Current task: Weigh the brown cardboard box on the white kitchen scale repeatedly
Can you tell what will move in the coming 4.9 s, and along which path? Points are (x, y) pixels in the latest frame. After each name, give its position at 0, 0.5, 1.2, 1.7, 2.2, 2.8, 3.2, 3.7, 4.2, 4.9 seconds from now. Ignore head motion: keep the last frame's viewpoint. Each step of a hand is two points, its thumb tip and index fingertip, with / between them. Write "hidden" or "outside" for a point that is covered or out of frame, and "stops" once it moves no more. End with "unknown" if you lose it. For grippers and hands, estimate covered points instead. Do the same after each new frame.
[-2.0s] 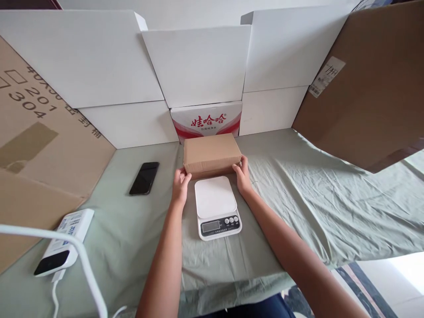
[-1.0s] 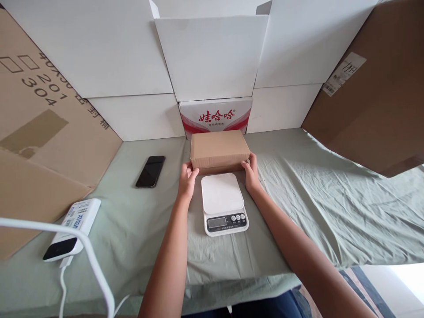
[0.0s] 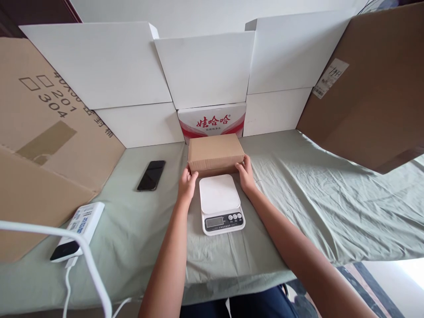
small brown cardboard box: (215, 154) (215, 152) (219, 179) (220, 179) (220, 179) (219, 179) (219, 178) (212, 150) (214, 156) (214, 155)
left hand: (197, 172)/(194, 163) (190, 175)/(192, 170) (192, 207)/(187, 195) (191, 208)/(187, 194) (190, 209)/(184, 192) (193, 209)/(186, 191) (194, 210)/(187, 193) (184, 165)/(186, 163) (175, 166)/(181, 162) (184, 165)/(189, 161)
right hand: (237, 165)/(238, 155) (236, 168)/(242, 155) (245, 198)/(250, 179) (250, 200)/(251, 181) (252, 198)/(253, 179) (245, 197)/(251, 178) (247, 199)/(255, 175) (236, 163)/(244, 143) (236, 163)/(246, 146) (235, 165)/(241, 146)

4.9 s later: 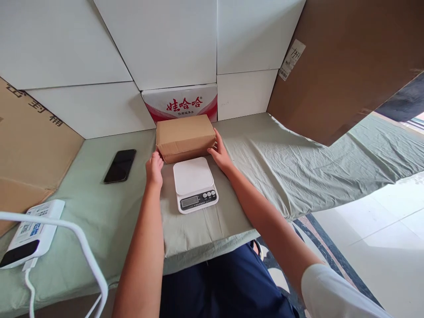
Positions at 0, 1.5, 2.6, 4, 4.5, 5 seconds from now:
small brown cardboard box: (185, 138) (190, 162) (182, 134) (179, 142) (186, 162) (185, 161)
left hand: (153, 150)/(161, 147) (119, 211)/(130, 183) (148, 151)/(156, 144) (141, 178)/(146, 162) (146, 203)/(150, 182) (122, 209)/(132, 184)
right hand: (206, 146)/(213, 128) (245, 164)/(256, 145) (210, 138)/(212, 122) (214, 156)/(216, 133) (220, 173)/(220, 151) (235, 162)/(236, 144)

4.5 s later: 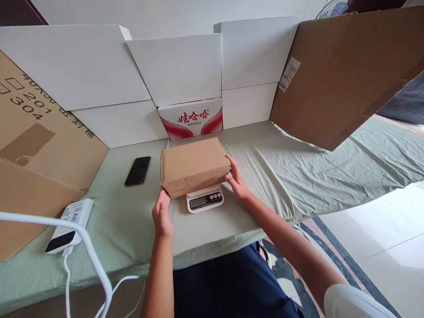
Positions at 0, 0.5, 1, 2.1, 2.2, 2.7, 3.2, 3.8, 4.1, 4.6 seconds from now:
small brown cardboard box: (195, 166) (194, 166) (194, 166) (192, 147) (192, 147) (192, 148) (189, 142) (195, 167) stops
left hand: (161, 201)/(164, 184) (143, 205)/(149, 185) (161, 199)/(165, 185) (138, 162)/(150, 156) (136, 163)/(147, 156) (162, 159)/(168, 156) (158, 172)/(161, 160) (162, 200)/(164, 185) (160, 200)/(161, 183) (160, 200)/(164, 185)
right hand: (225, 176)/(225, 156) (238, 166)/(239, 150) (227, 174)/(225, 156) (232, 143)/(238, 133) (236, 143)/(241, 133) (218, 148)/(217, 138) (218, 155)/(220, 137) (225, 175)/(225, 157) stops

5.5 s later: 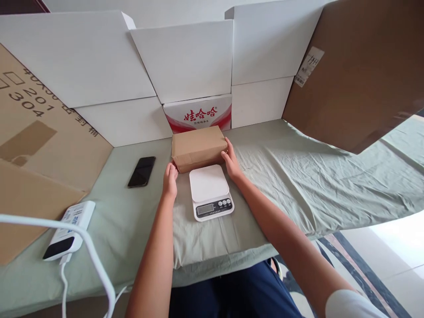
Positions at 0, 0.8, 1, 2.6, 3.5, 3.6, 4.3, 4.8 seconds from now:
small brown cardboard box: (199, 148) (199, 148) (199, 148) (196, 146) (205, 167) (205, 167) (198, 139) (201, 147)
left hand: (169, 163)/(175, 158) (158, 165)/(164, 158) (162, 166)/(167, 159) (172, 171)/(170, 160) (174, 208)/(170, 186) (173, 208)/(169, 186) (157, 171)/(163, 158) (171, 163)/(178, 159)
right hand: (223, 150)/(226, 137) (226, 151)/(226, 139) (224, 151)/(225, 139) (221, 156)/(226, 138) (237, 178)/(238, 158) (238, 178)/(239, 158) (238, 153)/(237, 133) (225, 150)/(226, 138)

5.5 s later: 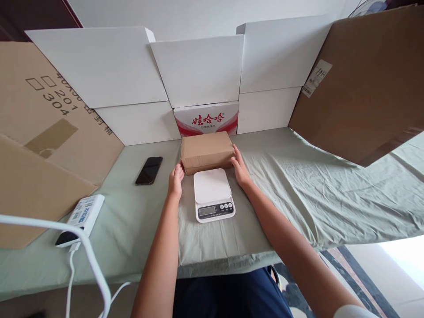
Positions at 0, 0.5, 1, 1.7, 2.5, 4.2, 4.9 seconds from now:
small brown cardboard box: (207, 152) (208, 158) (210, 171) (210, 170) (209, 169) (206, 152) (206, 152)
left hand: (178, 164)/(183, 159) (172, 191)/(174, 174) (173, 206)/(176, 187) (176, 203)/(176, 185) (176, 201)/(177, 185) (169, 164)/(169, 158) (156, 165)/(161, 158)
right hand: (232, 157)/(232, 145) (237, 174)/(243, 153) (242, 185)/(244, 164) (256, 170)/(254, 158) unknown

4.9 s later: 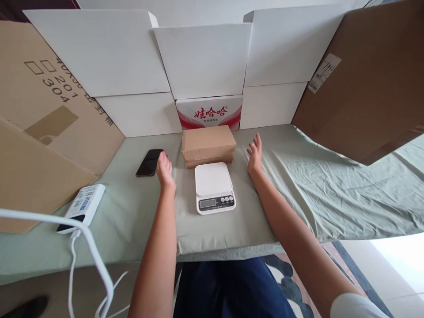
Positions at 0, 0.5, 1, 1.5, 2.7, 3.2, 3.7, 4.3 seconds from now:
small brown cardboard box: (208, 146) (209, 146) (212, 162) (213, 164) (213, 163) (209, 136) (209, 145) (209, 146)
left hand: (157, 157)/(162, 150) (177, 156)/(183, 152) (169, 199)/(177, 179) (169, 199)/(179, 180) (172, 195)/(176, 177) (174, 155)/(180, 145) (178, 154)/(182, 151) (174, 156)/(179, 156)
right hand: (252, 144)/(257, 133) (234, 149)/(234, 137) (245, 181)/(248, 158) (245, 178)/(247, 158) (249, 174)/(249, 156) (240, 145)/(242, 127) unknown

